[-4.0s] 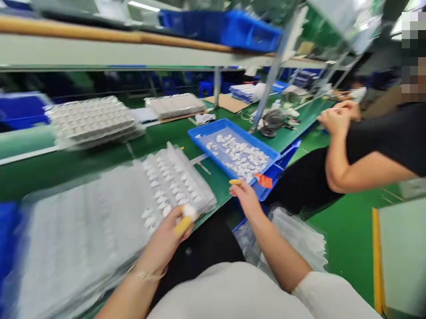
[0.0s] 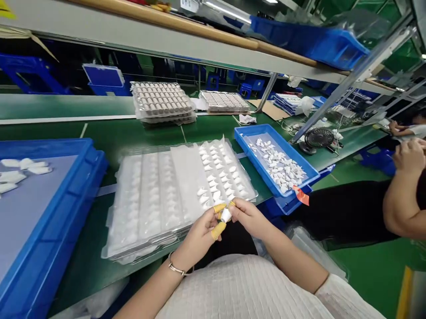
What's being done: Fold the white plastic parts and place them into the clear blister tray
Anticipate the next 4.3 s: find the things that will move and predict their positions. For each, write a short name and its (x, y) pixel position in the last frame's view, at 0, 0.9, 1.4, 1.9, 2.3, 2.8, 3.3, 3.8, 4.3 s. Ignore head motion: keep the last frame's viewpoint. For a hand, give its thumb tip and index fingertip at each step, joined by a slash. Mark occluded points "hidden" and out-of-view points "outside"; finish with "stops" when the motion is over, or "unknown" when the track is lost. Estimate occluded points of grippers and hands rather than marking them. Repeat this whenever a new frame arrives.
white plastic part: (226, 214) (318, 196) (281, 202) (270, 202) (267, 205) (265, 203) (268, 206) (268, 204) (269, 209)
left hand: (226, 223)/(226, 208) (306, 208)/(297, 204) (282, 198)/(273, 200) (273, 203)/(265, 198) (264, 211)/(260, 207) (266, 211)/(261, 204) (267, 214)/(261, 209) (267, 212)/(261, 207) (268, 202)/(261, 209)
right hand: (229, 208)/(232, 217) (316, 214)/(321, 214) (296, 201)/(292, 200) (269, 206)/(271, 209) (266, 200)/(270, 206) (272, 194)/(270, 199) (270, 194)/(272, 203) (272, 195)/(272, 203) (271, 205)/(270, 212)

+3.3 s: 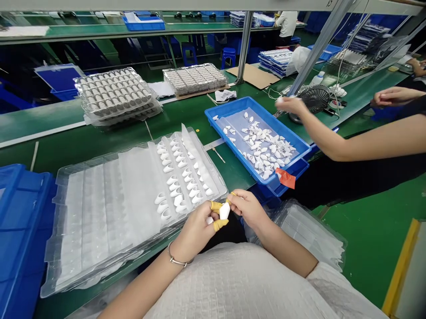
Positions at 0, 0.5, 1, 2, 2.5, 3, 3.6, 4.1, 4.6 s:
white plastic part: (224, 211) (223, 210) (221, 218) (224, 206) (221, 207) (204, 214) (155, 193) stops
white plastic part: hidden hidden hidden hidden hidden hidden hidden (183, 199) (206, 205)
left hand: (225, 220)/(220, 214) (225, 218)/(219, 211) (221, 208)/(216, 216) (226, 215)/(223, 205) (220, 218)/(220, 202) (192, 220)/(194, 222) (136, 228)/(141, 220) (183, 218)/(183, 202) (207, 212)/(204, 197)
right hand: (228, 196)/(232, 205) (228, 197)/(232, 205) (223, 213)/(226, 219) (231, 203)/(228, 199) (224, 209)/(223, 209) (205, 210)/(211, 213) (156, 191)/(163, 195) (183, 194)/(183, 189) (204, 201)/(204, 195)

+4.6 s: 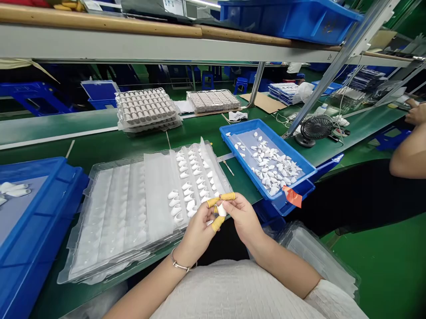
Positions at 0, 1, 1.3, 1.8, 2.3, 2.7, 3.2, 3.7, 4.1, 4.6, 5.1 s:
white plastic part: (222, 209) (225, 212) (225, 217) (222, 213) (227, 221) (223, 214) (224, 222) (177, 186) (170, 188) stops
white plastic part: hidden hidden hidden hidden hidden hidden hidden hidden hidden (162, 222) (214, 212)
left hand: (222, 215)/(219, 202) (222, 220)/(223, 212) (222, 223)/(224, 215) (222, 219)/(224, 214) (222, 228)/(225, 221) (222, 220)/(225, 213) (219, 228)/(219, 225) (174, 222)/(174, 212) (153, 222)/(159, 216) (152, 205)/(167, 200) (215, 220)/(217, 209)
right hand: (222, 204)/(222, 200) (223, 213)/(229, 216) (232, 199)/(234, 211) (228, 211)/(227, 213) (230, 200)/(235, 213) (229, 210)/(228, 215) (221, 215)/(229, 221) (184, 186)/(187, 192) (173, 185)/(175, 188) (171, 208)/(176, 211) (217, 215)/(220, 215)

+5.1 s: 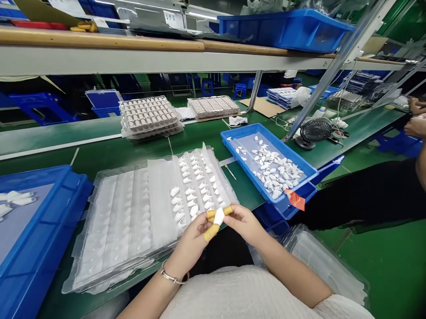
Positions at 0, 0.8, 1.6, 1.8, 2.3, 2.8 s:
white plastic part: (219, 216) (224, 219) (224, 223) (222, 221) (226, 221) (225, 227)
left hand: (220, 225)/(222, 214) (222, 227)/(223, 215) (223, 230)/(223, 218) (223, 226)/(222, 213) (227, 232)/(223, 223) (224, 237)/(223, 228)
right hand: (222, 220)/(225, 219) (228, 214)/(231, 222) (227, 216)/(231, 221) (227, 218)/(229, 221) (220, 231)/(232, 226) (227, 215)/(231, 224)

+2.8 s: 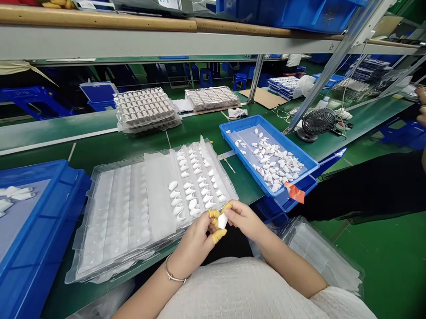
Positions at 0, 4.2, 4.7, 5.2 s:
white plastic part: hidden (323, 152) (323, 152) (291, 198)
right hand: (224, 209)/(228, 218) (229, 196)/(230, 203) (290, 205)/(294, 194) (284, 199)/(276, 197)

